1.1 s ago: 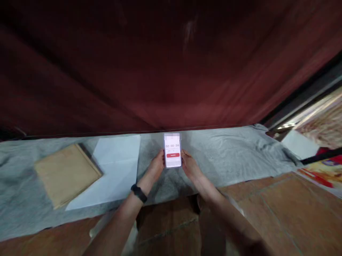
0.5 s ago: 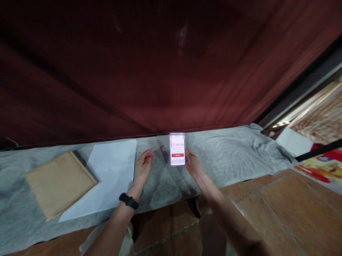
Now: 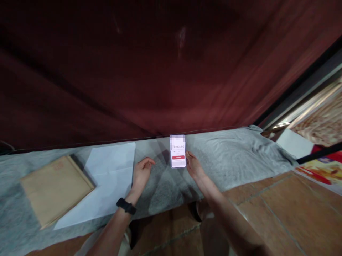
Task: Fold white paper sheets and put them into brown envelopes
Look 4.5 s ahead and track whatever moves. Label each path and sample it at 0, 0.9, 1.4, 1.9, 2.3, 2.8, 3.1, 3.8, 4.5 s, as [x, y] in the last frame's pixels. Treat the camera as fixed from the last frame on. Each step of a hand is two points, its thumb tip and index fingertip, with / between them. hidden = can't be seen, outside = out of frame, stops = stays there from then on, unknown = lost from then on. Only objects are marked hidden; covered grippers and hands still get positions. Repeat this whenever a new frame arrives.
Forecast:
smartphone in purple case: [178, 151] [177, 150] [179, 150] [191, 148] [211, 148] [223, 151] [228, 153] stops
white paper sheet: [104, 181] [104, 181] [104, 181] [104, 181] [104, 183] [107, 181] [108, 176] [115, 175] [163, 166]
left hand: [150, 164]/[154, 166] [154, 170]/[161, 171] [154, 169]/[160, 170] [133, 163]/[119, 159] [134, 166]/[125, 164] [132, 165]/[127, 166] [129, 165]/[123, 162] [137, 168]/[137, 165] [170, 183]/[175, 176]
right hand: [183, 152]/[182, 156] [183, 151]/[182, 154] [184, 150]/[183, 154] [195, 148]/[194, 150] [214, 148]/[214, 151] [226, 151]/[226, 153] [230, 152]/[231, 154] [231, 149]/[233, 149] [192, 159]/[192, 158]

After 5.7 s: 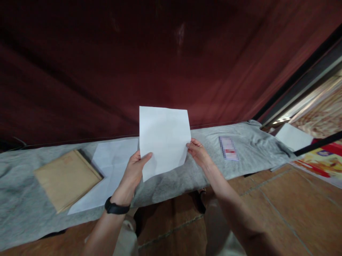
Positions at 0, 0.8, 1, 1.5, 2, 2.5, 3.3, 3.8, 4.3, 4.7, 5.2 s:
white paper sheet: [164, 141] [170, 152] [170, 154] [173, 163] [172, 161] [172, 158] [172, 154] [172, 153] [172, 151] stops
left hand: [154, 154]/[153, 149] [150, 165]/[155, 161] [151, 175]/[160, 166] [148, 173]/[162, 166] [149, 185]/[167, 177] [159, 173]/[161, 175] [157, 163]/[154, 169] [156, 161]/[155, 166] [157, 157]/[155, 161] [157, 154]/[155, 157] [157, 152]/[155, 156]
right hand: [188, 144]/[188, 141] [188, 160]/[188, 159] [190, 165]/[185, 161] [191, 177]/[182, 172] [192, 185]/[183, 176] [190, 169]/[186, 168] [190, 161]/[191, 162] [189, 158]/[190, 159] [189, 155]/[190, 157] [188, 152]/[190, 154] [188, 150]/[190, 151]

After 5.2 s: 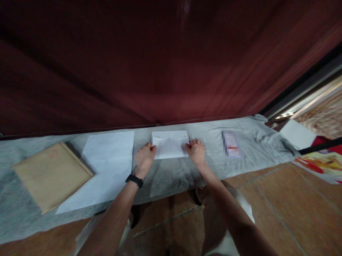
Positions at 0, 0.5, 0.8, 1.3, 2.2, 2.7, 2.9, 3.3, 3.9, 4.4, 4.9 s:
left hand: [154, 147]/[152, 150] [154, 146]/[152, 149] [154, 145]/[152, 148] [154, 144]/[152, 147] [153, 144]/[151, 142] [161, 146]/[161, 139] [167, 150]/[167, 142] [165, 153]/[167, 143] [166, 151]/[161, 143] [157, 151]/[156, 142] unknown
right hand: [187, 145]/[190, 146] [189, 143]/[191, 143] [186, 140]/[188, 136] [175, 148]/[175, 143] [175, 148]/[175, 142] [175, 149]/[175, 142] [175, 148]/[175, 141] [160, 147]/[159, 140] [173, 143]/[172, 135] [180, 143]/[180, 135] [174, 148]/[173, 139]

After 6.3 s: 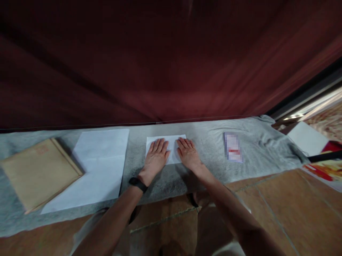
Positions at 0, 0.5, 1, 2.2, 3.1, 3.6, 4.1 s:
left hand: [168, 152]/[168, 143] [166, 154]/[169, 144] [169, 154]/[169, 145] [163, 154]/[161, 143] [166, 151]/[168, 142] [162, 148]/[162, 138] [156, 149]/[153, 139]
right hand: [178, 149]/[177, 141] [168, 153]/[166, 143] [172, 153]/[170, 144] [168, 153]/[168, 143] [170, 148]/[169, 140] [170, 147]/[170, 139] [178, 147]/[179, 138]

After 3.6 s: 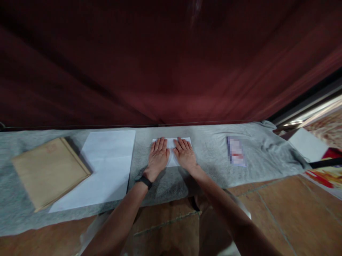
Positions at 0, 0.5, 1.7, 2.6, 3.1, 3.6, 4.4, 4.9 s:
left hand: [167, 150]/[167, 140] [161, 151]/[158, 141] [168, 157]/[168, 147] [168, 154]/[169, 145] [172, 156]/[173, 147] [166, 152]/[163, 141] [154, 149]/[152, 141] unknown
right hand: [174, 150]/[175, 141] [182, 150]/[183, 141] [176, 155]/[174, 146] [185, 154]/[184, 145] [175, 152]/[173, 145] [175, 152]/[174, 143] [190, 147]/[191, 144] [187, 149]/[188, 150]

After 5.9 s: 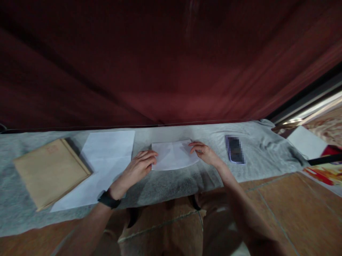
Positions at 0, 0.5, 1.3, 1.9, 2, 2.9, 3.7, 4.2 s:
left hand: [148, 164]/[154, 167] [148, 169]/[155, 171] [172, 158]/[167, 147] [163, 158]/[158, 146] [161, 158]/[157, 146] [170, 161]/[172, 148] [163, 157]/[160, 146] [161, 158]/[158, 145]
right hand: [197, 152]/[190, 155] [174, 153]/[170, 146] [173, 157]/[171, 147] [180, 155]/[182, 145] [182, 154]/[184, 145] [169, 156]/[169, 146] [178, 154]/[180, 144] [183, 153]/[185, 143]

